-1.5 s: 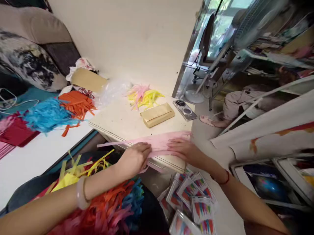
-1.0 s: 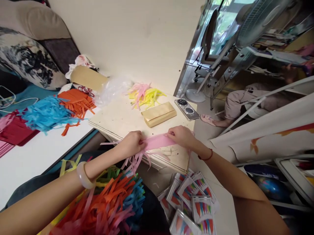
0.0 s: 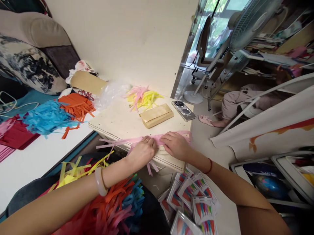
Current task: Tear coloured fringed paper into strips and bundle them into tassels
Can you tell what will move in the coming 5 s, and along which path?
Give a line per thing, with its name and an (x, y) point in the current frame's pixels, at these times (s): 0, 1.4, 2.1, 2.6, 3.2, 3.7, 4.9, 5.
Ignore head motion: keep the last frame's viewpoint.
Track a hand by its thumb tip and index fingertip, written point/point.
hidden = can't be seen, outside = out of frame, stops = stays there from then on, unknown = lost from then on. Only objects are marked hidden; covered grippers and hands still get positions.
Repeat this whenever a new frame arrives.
left hand: (152, 148)/(152, 146) (146, 138)/(144, 144) (154, 139)/(153, 140) (150, 140)/(150, 142) (145, 134)/(144, 136) (151, 137)/(149, 141) stops
right hand: (162, 145)/(159, 143) (167, 133)/(170, 137) (160, 142)/(159, 139) (168, 140)/(168, 141) (171, 138)/(170, 138) (172, 140)/(168, 138) (170, 137)/(161, 136) (169, 136)/(166, 136)

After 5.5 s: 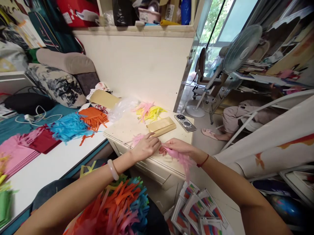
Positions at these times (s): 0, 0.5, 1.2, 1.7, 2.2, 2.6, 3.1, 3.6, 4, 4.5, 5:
pink fringed paper sheet (tassel): (164, 149) (151, 156) (140, 150) (127, 143) (91, 133) (79, 144) (77, 147) (88, 156) (98, 165) (112, 177) (112, 178)
thin twist tie: hidden hidden hidden hidden hidden (110, 107) (118, 137) (124, 145) (125, 148) (129, 149) (132, 148)
left hand: (158, 144)/(159, 146) (142, 130)/(143, 131) (141, 133)/(140, 132) (120, 122)/(124, 122) (94, 119)/(97, 124) (97, 123)/(102, 128) (114, 140)/(118, 145) (115, 148)/(120, 150) (123, 151)/(126, 148) (124, 151)/(127, 155) (128, 149)/(129, 154)
right hand: (161, 145)/(161, 153) (140, 142)/(139, 143) (138, 141)/(137, 143) (120, 136)/(120, 137) (110, 110)/(111, 107) (111, 108)/(112, 109) (118, 139)/(119, 139) (125, 147)/(125, 146) (126, 148)/(128, 147) (128, 149)/(131, 149) (133, 148)/(134, 148)

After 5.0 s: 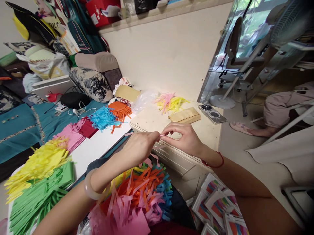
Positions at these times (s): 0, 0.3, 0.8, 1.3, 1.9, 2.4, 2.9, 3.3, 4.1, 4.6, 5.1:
pink fringed paper sheet (tassel): (150, 159) (153, 159) (142, 154) (159, 106) (159, 111) stops
orange fringed paper sheet (tassel): hidden hidden hidden hidden hidden hidden hidden hidden hidden (109, 180) (109, 187)
stack of orange fringed paper: (141, 182) (141, 182) (141, 182) (141, 182) (141, 182) (141, 182) (141, 182) (141, 182) (141, 182) (121, 189) (121, 193)
stack of pink fringed paper: (132, 215) (132, 215) (132, 215) (132, 215) (125, 229) (126, 225) (148, 218) (151, 217) (147, 217) (147, 219) (147, 219)
stack of yellow fringed paper: (120, 180) (120, 180) (120, 180) (120, 180) (120, 180) (120, 180) (112, 174) (114, 174) (109, 172) (124, 158) (124, 158)
thin twist tie: (160, 136) (159, 137) (158, 127) hidden hidden hidden hidden hidden hidden hidden hidden
left hand: (156, 138)/(156, 142) (158, 138)/(158, 138) (159, 130)/(155, 133) (136, 133)/(135, 124) outside outside outside outside outside (104, 189)/(106, 192) (99, 190)/(96, 185)
right hand: (162, 136)/(162, 136) (159, 138)/(160, 137) (159, 125)/(161, 129) (177, 90)/(176, 94) (138, 182)/(136, 183) (144, 181)/(140, 182) (116, 196)/(114, 191) (117, 192)/(119, 191) (113, 170)/(113, 170) (107, 183)/(104, 172) (109, 175)/(105, 176)

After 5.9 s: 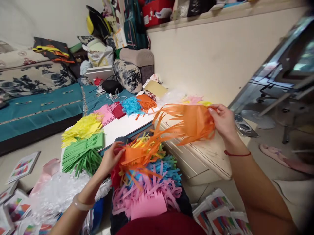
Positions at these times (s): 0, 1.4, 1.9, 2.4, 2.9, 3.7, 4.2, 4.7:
orange fringed paper sheet (tassel): (194, 123) (211, 143) (213, 146) (210, 145) (216, 151) (208, 146) stops
stack of orange fringed paper: (135, 157) (141, 148) stops
left hand: (125, 147)/(123, 144) (199, 149)/(199, 152) (202, 153)/(200, 156) (203, 152)/(202, 153) (205, 159)/(204, 159) (198, 143)/(194, 148) (193, 144)/(190, 145) (207, 151)/(197, 152)
right hand: (208, 109)/(205, 107) (259, 154)/(267, 160) (251, 154)/(241, 147) (219, 151)/(209, 142) (244, 170)/(239, 151) (219, 144)/(219, 149) (213, 142)/(219, 147) (213, 142)/(218, 147)

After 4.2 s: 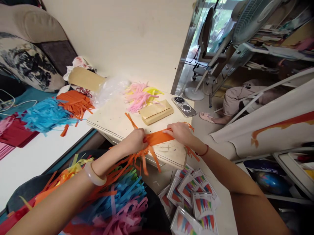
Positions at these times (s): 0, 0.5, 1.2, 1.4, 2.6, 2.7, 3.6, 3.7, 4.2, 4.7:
orange fringed paper sheet (tassel): (158, 138) (159, 137) (162, 135) (160, 136) (158, 135) (158, 134) (158, 131) (156, 133) stops
left hand: (144, 142)/(142, 145) (158, 146)/(150, 149) (158, 143)/(157, 140) (158, 142)/(158, 137) (146, 135)/(142, 137) (146, 135)/(142, 136) (155, 136)/(155, 138) (152, 136)/(154, 139) (147, 133)/(145, 136) (147, 134)/(152, 134)
right hand: (164, 130)/(171, 133) (164, 131)/(170, 133) (168, 130)/(173, 128) (163, 142)/(157, 135) (167, 129)/(172, 133) (167, 129)/(172, 132) (159, 137)/(157, 135) (159, 136)/(157, 136) (168, 131)/(170, 134) (168, 134)/(155, 134)

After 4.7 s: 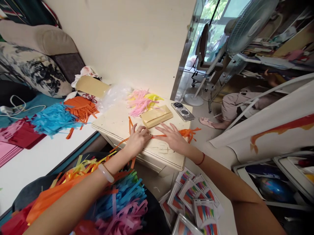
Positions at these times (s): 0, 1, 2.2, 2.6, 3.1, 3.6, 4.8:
orange fringed paper sheet (tassel): (156, 136) (158, 136) (162, 138) (151, 145) (133, 157) (128, 158) (103, 156)
left hand: (148, 137)/(152, 137) (151, 136)/(151, 139) (157, 135)/(155, 138) (139, 128)/(142, 127) (129, 131)/(134, 134) (129, 130)/(126, 133) (95, 122)/(99, 128)
right hand: (168, 137)/(155, 136) (166, 136)/(167, 139) (164, 137)/(165, 139) (143, 137)/(144, 143) (125, 140)/(125, 145) (119, 143)/(121, 146) (103, 101)/(106, 99)

